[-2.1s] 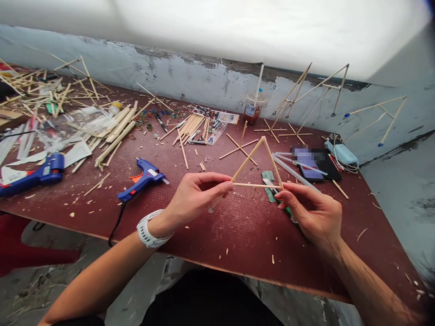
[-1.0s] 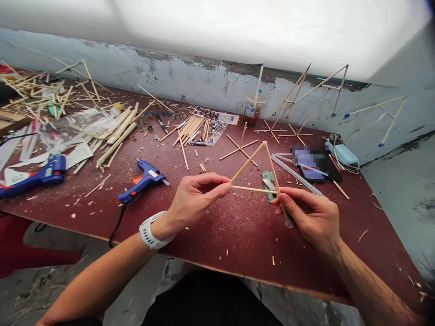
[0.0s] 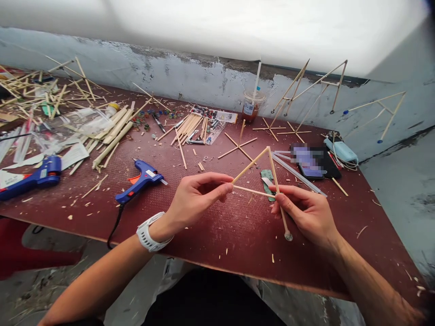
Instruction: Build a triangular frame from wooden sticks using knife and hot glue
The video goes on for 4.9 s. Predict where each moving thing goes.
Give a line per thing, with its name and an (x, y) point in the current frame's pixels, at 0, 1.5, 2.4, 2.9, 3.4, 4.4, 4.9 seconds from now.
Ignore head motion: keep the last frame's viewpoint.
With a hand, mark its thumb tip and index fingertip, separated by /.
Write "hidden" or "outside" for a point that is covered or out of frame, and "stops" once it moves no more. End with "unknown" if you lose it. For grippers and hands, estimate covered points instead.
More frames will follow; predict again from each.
A-shaped wooden stick frame: (260, 178) (261, 180) (263, 178) (279, 156) (279, 103) (262, 85) (259, 88)
left hand: (234, 188)/(234, 182) (254, 199)/(253, 197) (252, 199)/(253, 193) (244, 177)/(243, 156) (270, 125)/(269, 118) (257, 82)/(254, 88) (254, 88)/(253, 90)
right hand: (275, 197)/(268, 192) (269, 211)/(266, 202) (269, 207)/(266, 199) (292, 175)/(286, 170) (287, 116)/(280, 120) (264, 112)/(268, 111) (267, 111)/(268, 112)

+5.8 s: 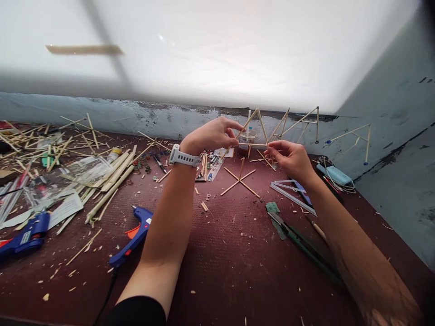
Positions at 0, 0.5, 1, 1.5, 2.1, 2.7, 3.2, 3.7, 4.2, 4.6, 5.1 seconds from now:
A-shaped wooden stick frame: (254, 133) (254, 134) (253, 134) (249, 134) (246, 135) (257, 131) (271, 122) (268, 125) (257, 128) (248, 129) (248, 132)
left hand: (240, 146)/(247, 132) (241, 138)/(244, 135) (240, 138)/(243, 136) (236, 143)/(238, 142) (230, 147)/(232, 149) (242, 136)/(244, 135) (254, 132)/(255, 130) (248, 138)/(252, 131) (236, 139)/(237, 138) (229, 142)/(229, 140) (230, 145)/(230, 145)
right hand: (265, 150)/(265, 149) (265, 151)/(264, 149) (264, 151)/(263, 149) (264, 148)/(264, 146) (264, 147)/(261, 146) (263, 147)/(264, 142) (277, 138)/(277, 136) (274, 141)/(274, 138) (264, 146)/(265, 139) (261, 151)/(261, 150) (261, 154)/(260, 151)

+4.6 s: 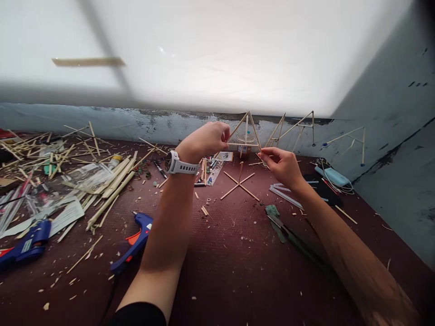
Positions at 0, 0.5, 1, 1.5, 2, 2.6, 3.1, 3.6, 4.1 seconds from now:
right hand: (259, 155)/(258, 153) (258, 157)/(258, 155) (259, 156)/(258, 155) (260, 152)/(258, 153) (278, 143)/(259, 149) (259, 155)/(258, 150) stops

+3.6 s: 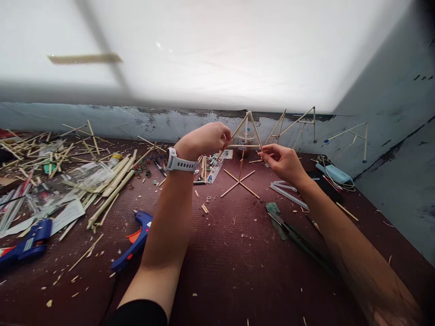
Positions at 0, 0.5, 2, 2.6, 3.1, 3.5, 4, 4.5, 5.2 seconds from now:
A-shaped wooden stick frame: (245, 134) (246, 134) (246, 135) (246, 135) (246, 135) (251, 133) (277, 114) (307, 152) (297, 171)
left hand: (222, 146)/(227, 150) (224, 146)/(229, 150) (232, 148)/(231, 147) (232, 148)/(230, 150) (232, 149)/(231, 150) (236, 144)/(234, 143) (273, 115)/(259, 124) (291, 178)/(281, 169) (290, 186)/(286, 186)
right hand: (258, 155)/(258, 152) (259, 155)/(259, 152) (258, 153)/(259, 150) (258, 153)/(260, 152) (258, 154)/(259, 153) (259, 153)/(260, 150) (277, 142)/(280, 140) (307, 182)/(306, 177) (296, 205)/(295, 196)

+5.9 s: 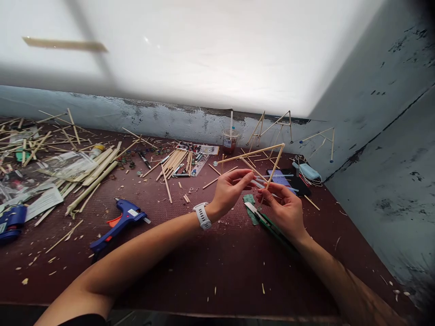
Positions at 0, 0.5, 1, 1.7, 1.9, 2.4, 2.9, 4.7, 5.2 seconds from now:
A-shaped wooden stick frame: (264, 163) (258, 145) (230, 128) (227, 132) stops
left hand: (255, 174)/(253, 174) (248, 150)/(244, 138) (226, 143)/(225, 142) (222, 145)/(221, 141) stops
right hand: (263, 191)/(264, 185) (265, 165)/(265, 159) (247, 146)/(249, 143) (215, 163)/(218, 166) (215, 166)/(217, 168) stops

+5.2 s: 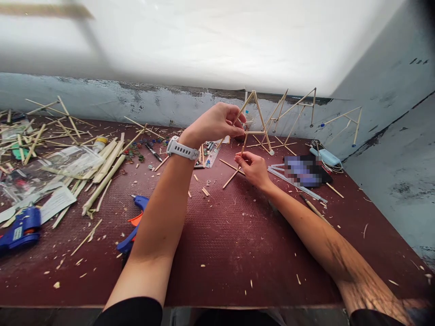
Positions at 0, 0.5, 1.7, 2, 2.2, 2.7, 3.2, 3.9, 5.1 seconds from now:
A-shaped wooden stick frame: (251, 120) hidden (257, 122) (256, 123) (254, 121) (252, 120) (254, 114) (300, 70) (291, 88)
right hand: (235, 157)/(234, 158) (235, 157)/(234, 158) (235, 157)/(234, 158) (235, 157)/(234, 158) (235, 157)/(234, 158) (235, 157)/(234, 158) (234, 157)/(234, 159) (299, 112)/(304, 96) (300, 114)/(295, 108)

